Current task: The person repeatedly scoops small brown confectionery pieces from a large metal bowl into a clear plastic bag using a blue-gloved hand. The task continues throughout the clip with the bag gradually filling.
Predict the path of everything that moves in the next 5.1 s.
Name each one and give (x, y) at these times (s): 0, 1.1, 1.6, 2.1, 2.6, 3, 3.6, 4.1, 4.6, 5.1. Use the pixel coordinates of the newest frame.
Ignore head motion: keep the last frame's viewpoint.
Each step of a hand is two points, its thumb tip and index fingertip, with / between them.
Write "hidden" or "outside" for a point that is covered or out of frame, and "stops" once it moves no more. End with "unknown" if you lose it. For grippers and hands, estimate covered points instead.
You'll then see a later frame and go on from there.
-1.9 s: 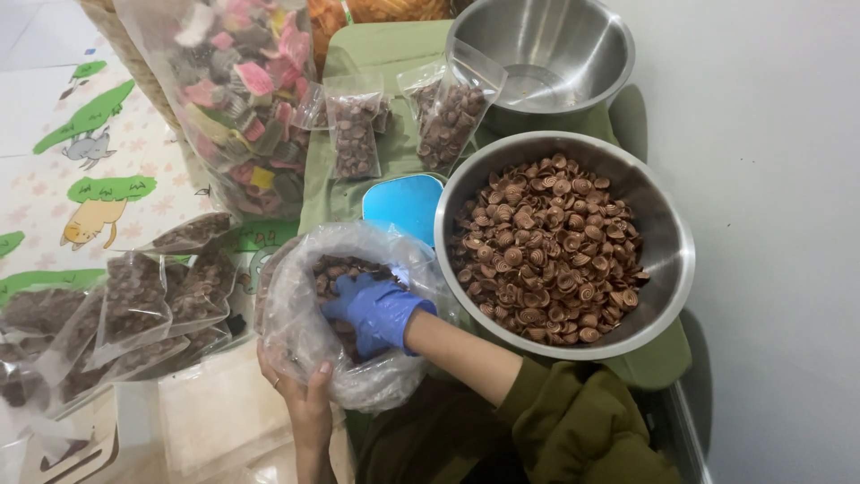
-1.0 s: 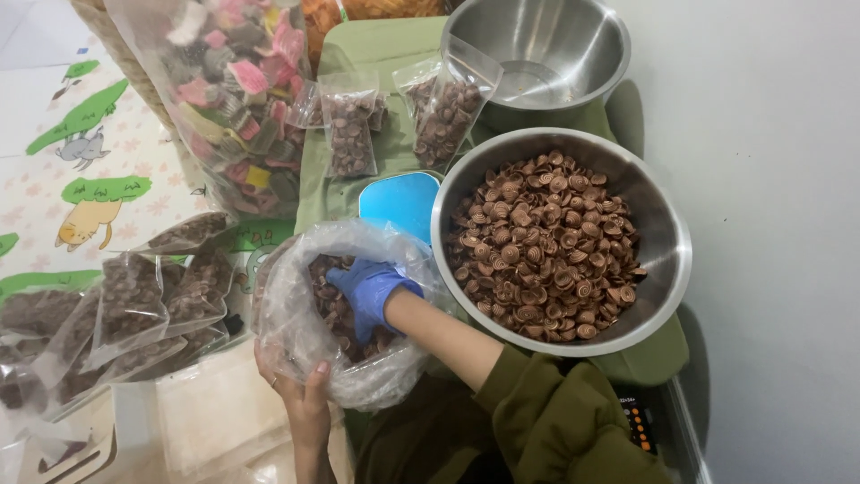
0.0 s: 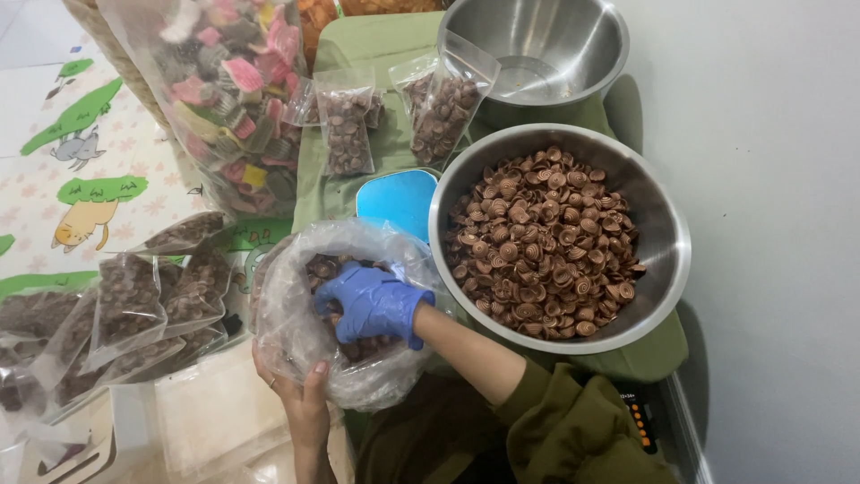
handful of brown snack pieces: (333, 307) (512, 220) hidden hidden hidden hidden hidden hidden hidden hidden
left hand: (318, 363)/(265, 337) (317, 366)/(253, 342) (317, 364)/(256, 340) (321, 363)/(252, 339) (319, 364)/(266, 336) (319, 363)/(254, 341) (321, 370)/(255, 340) (329, 363)/(281, 336) (335, 363)/(277, 334) (337, 365)/(259, 337)
right hand: (345, 333)/(327, 321) (496, 240)/(497, 202) (369, 321)/(339, 307) (376, 346)/(319, 302) (361, 353)/(318, 298) (364, 354)/(308, 309) (356, 369)/(296, 321) (352, 377)/(311, 321) (350, 370)/(322, 323) (338, 369)/(324, 316)

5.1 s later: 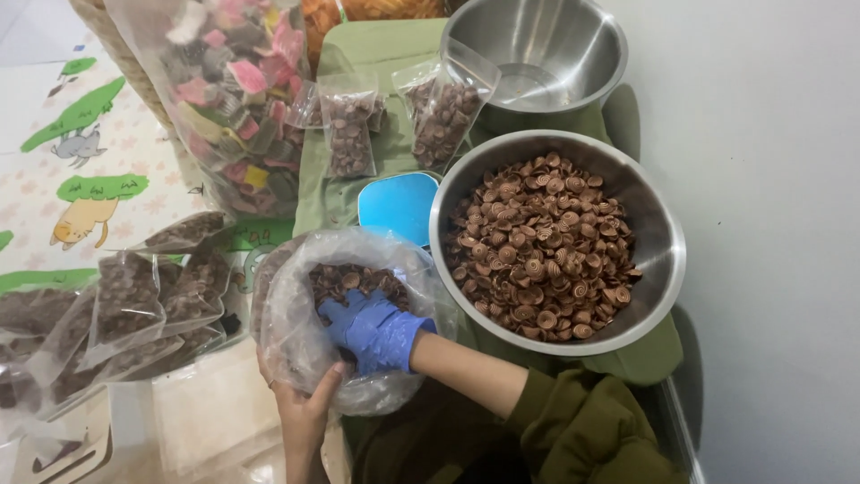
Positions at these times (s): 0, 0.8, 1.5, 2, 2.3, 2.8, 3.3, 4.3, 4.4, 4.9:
handful of brown snack pieces: hidden hidden (335, 322) (347, 318) (352, 312) (549, 217) hidden hidden hidden hidden
right hand: (340, 370)/(326, 317) (379, 356)/(325, 295) (346, 330)/(321, 313) (360, 320)/(329, 305) (359, 318)/(335, 302) (540, 240)/(529, 195) (509, 283)/(493, 236) (366, 341)/(349, 333) (368, 328)/(348, 317) (348, 370)/(297, 277)

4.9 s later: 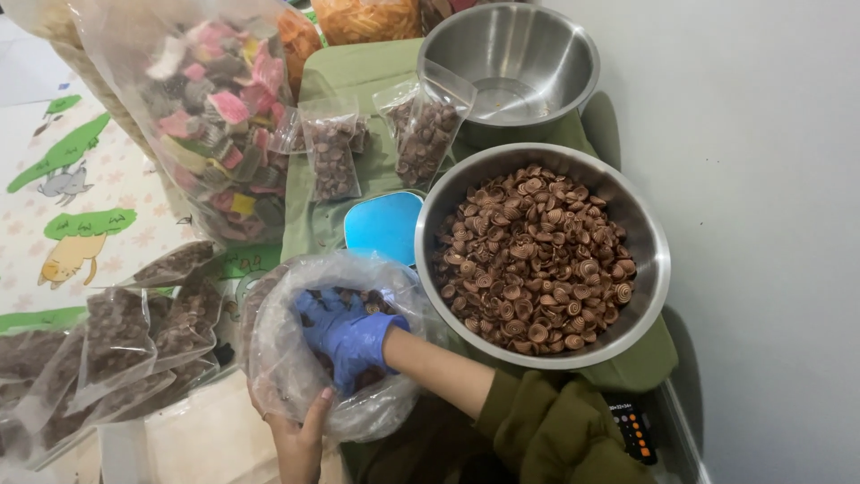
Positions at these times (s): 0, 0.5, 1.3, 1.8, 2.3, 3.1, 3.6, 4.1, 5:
right hand: (343, 393)/(286, 302) (329, 403)/(283, 335) (375, 368)/(317, 301) (349, 376)/(325, 339) (352, 351)/(323, 330) (361, 389)/(311, 325) (313, 348)/(329, 318) (337, 360)/(326, 344) (326, 361)/(312, 342)

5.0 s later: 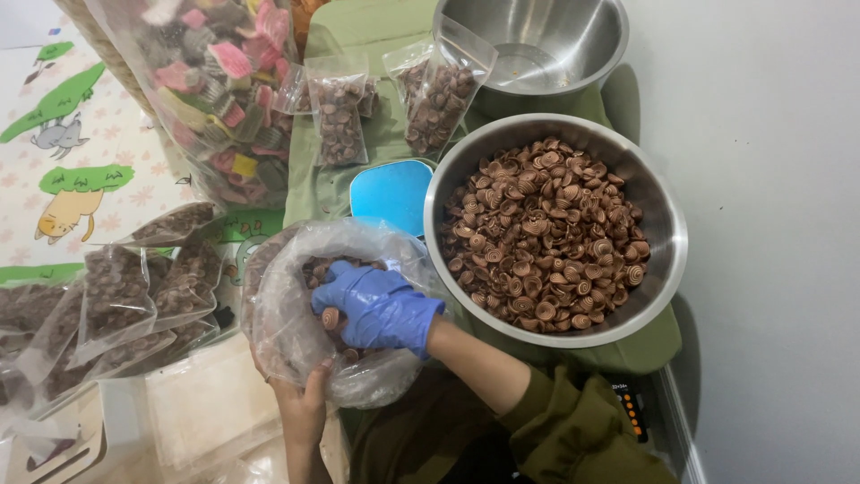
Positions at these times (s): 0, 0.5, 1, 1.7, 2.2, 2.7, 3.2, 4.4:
handful of brown snack pieces: (332, 317) (472, 222) (534, 212) hidden hidden hidden hidden hidden
right hand: (330, 330)/(316, 310) (468, 231)/(453, 214) (517, 225)/(517, 194) (427, 320)/(416, 307) (425, 317)/(420, 317) (406, 301)/(402, 297) (352, 320)/(335, 324) (379, 335)/(359, 285)

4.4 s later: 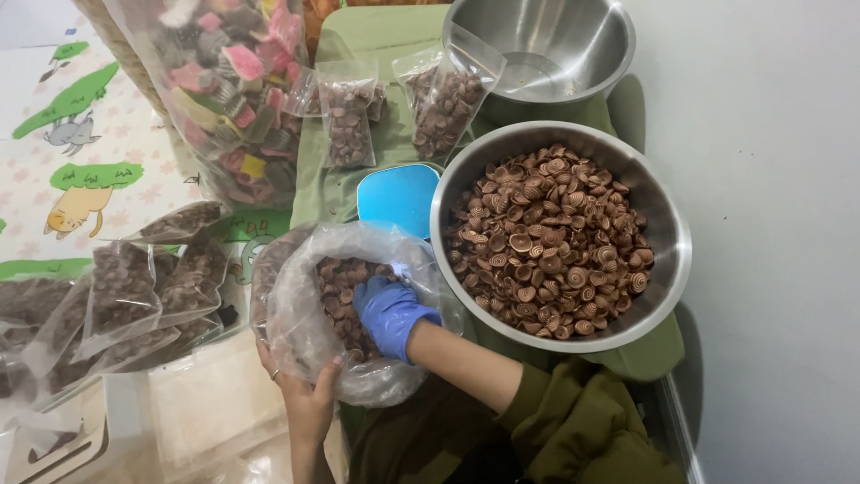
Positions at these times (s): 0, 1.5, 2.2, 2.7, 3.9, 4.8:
handful of brown snack pieces: hidden (340, 306) (340, 298) (474, 223) hidden hidden
left hand: (336, 358)/(273, 328) (330, 360)/(255, 335) stops
right hand: (383, 337)/(365, 287) (343, 321)/(332, 300) (348, 304)/(331, 308) (471, 227)/(457, 218) (501, 211)/(492, 173) (557, 205)/(568, 167)

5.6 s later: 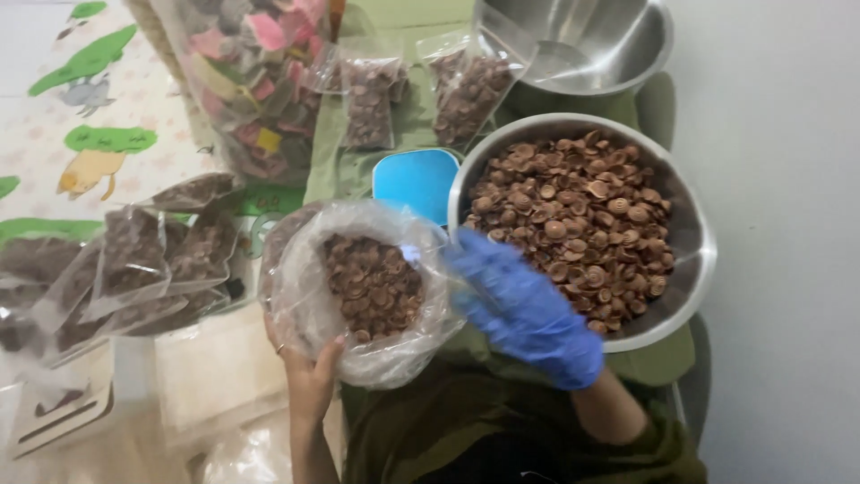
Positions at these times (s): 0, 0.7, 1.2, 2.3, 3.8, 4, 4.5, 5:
handful of brown snack pieces: hidden hidden hidden hidden (360, 285) (386, 267) (559, 210) (565, 207)
right hand: (457, 294)/(440, 245) (354, 334)/(321, 294) (330, 266)/(339, 268) (359, 345)/(328, 281) (363, 289)/(352, 278) (374, 277)/(369, 274) (539, 219)/(540, 200) (545, 213)/(552, 191)

